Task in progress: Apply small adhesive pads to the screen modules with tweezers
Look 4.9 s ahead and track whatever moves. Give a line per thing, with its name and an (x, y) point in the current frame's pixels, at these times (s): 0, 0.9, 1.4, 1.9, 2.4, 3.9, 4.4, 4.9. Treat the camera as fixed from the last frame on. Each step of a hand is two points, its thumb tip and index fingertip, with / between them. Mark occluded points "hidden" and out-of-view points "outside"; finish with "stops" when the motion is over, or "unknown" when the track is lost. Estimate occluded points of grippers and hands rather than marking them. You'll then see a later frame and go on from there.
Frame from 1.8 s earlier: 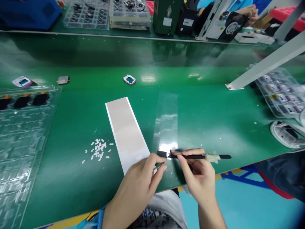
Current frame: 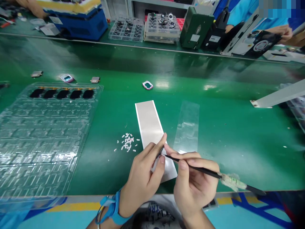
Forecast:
black tweezers with taped grip: (212, 174) (208, 167) (207, 171) (206, 165) (207, 168) (207, 173) (239, 170) (213, 157)
small screen module with flex cable: (159, 156) (159, 152) (159, 152) (158, 151) (159, 151) (158, 153) (153, 135) (129, 77)
left hand: (162, 156)/(167, 134) (160, 154)/(166, 134) (160, 154)/(166, 133) (161, 155)/(165, 132) (159, 154)/(165, 132) (160, 153)/(167, 135) (158, 131)/(162, 124) (134, 77)/(128, 75)
right hand: (184, 160)/(190, 164) (182, 157)/(187, 159) (181, 159)/(188, 162) (180, 156)/(188, 157) (179, 157)/(187, 158) (178, 161)/(186, 162) (211, 155)/(225, 159) (201, 150)/(206, 155)

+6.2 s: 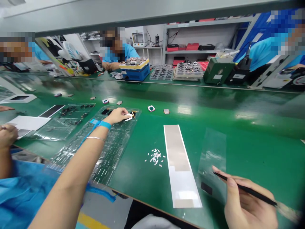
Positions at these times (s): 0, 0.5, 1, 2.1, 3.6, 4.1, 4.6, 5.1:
black tweezers with taped grip: (253, 193) (205, 202) (192, 203) (184, 196) (189, 175) (190, 179) (192, 164) (233, 211)
small screen module with flex cable: (129, 116) (173, 183) (168, 173) (167, 171) (166, 173) (166, 173) (167, 174) (173, 176)
left hand: (132, 114)/(128, 115) (168, 193)/(172, 193) (171, 175)/(174, 178) (170, 175)/(174, 174) (165, 171)/(166, 173) (168, 173)/(167, 173) (168, 174)/(167, 176) (178, 222)/(185, 228)
right hand: (227, 179)/(236, 184) (186, 183)/(184, 177) (180, 179)/(177, 174) (180, 175)/(173, 169) (170, 169)/(171, 176) (171, 171)/(173, 178) (184, 164)/(180, 172) (208, 205)/(207, 203)

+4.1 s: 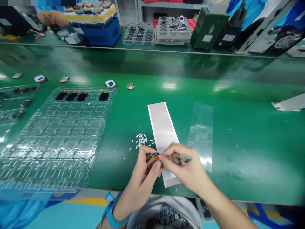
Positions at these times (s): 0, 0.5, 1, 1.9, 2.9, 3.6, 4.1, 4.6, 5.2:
black tweezers with taped grip: (181, 161) (183, 145) (221, 179) (223, 174) (223, 174) (245, 175) (241, 173) (263, 182) (268, 199)
small screen module with flex cable: (154, 161) (156, 161) (162, 162) (174, 165) (174, 165) (195, 173) (194, 170) (192, 170) (186, 162)
beige adhesive pad: hidden hidden (182, 179) (177, 166) (177, 166) hidden hidden hidden hidden
left hand: (157, 159)/(156, 158) (157, 159)/(156, 161) (170, 200)/(178, 202) (172, 160)/(174, 161) (170, 159)/(171, 161) (196, 175)/(200, 173) (196, 172)/(200, 170) (198, 172)/(204, 168) (188, 164)/(199, 148)
right hand: (160, 157)/(163, 164) (174, 147)/(170, 156) (198, 178)/(198, 177) (200, 165)/(208, 170) (198, 163)/(206, 169) (216, 165)/(214, 165) (214, 164)/(209, 163) (234, 171)/(240, 172) (222, 175)/(238, 183)

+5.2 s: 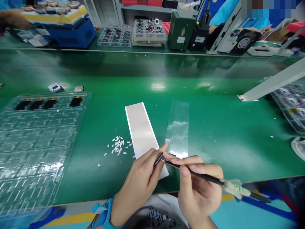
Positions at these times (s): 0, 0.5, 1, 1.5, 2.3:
black tweezers with taped grip: (214, 180) (200, 172) (199, 170) (199, 173) (199, 175)
left hand: (161, 160)/(170, 143) (157, 158)/(164, 138) (157, 158)/(164, 138) stops
right hand: (184, 165)/(192, 170) (175, 161)/(181, 164) (174, 160)/(180, 163) (172, 161)/(177, 164) (172, 163)/(177, 165)

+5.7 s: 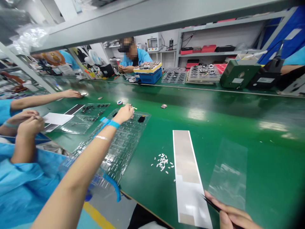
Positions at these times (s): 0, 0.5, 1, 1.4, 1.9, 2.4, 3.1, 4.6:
black tweezers with taped grip: hidden outside (189, 217) (187, 212) hidden hidden (202, 176) (201, 178)
small screen module with flex cable: (133, 108) (174, 187) (172, 179) (172, 179) (161, 166) (173, 176) stops
left hand: (138, 110)/(137, 111) (175, 188)/(177, 194) (177, 180)/(178, 181) (176, 181)/(179, 180) (165, 165)/(166, 166) (176, 176)/(174, 173) (174, 175)/(171, 176) (174, 173)/(171, 173)

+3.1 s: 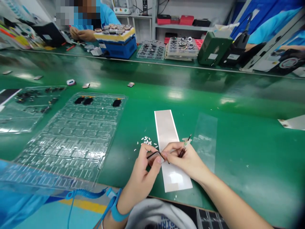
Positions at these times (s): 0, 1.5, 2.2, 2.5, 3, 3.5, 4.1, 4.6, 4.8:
black tweezers with taped grip: (184, 149) (184, 151) (193, 151) (188, 153) (186, 152) (186, 154) (182, 187) (181, 185) (188, 169)
left hand: (158, 155)/(155, 156) (158, 153)/(156, 153) (157, 155)/(155, 154) (162, 161)/(159, 158) (159, 158)/(158, 156) (161, 157)/(160, 155) (155, 149)/(155, 150) (155, 151)/(156, 151) (156, 152)/(156, 152)
right hand: (159, 155)/(163, 160) (163, 151)/(163, 153) (169, 151)/(167, 153) (164, 159)/(166, 162) (161, 160)/(167, 161) (161, 159)/(168, 161) (168, 164)/(164, 166) (167, 163)/(162, 164) (169, 155)/(169, 158)

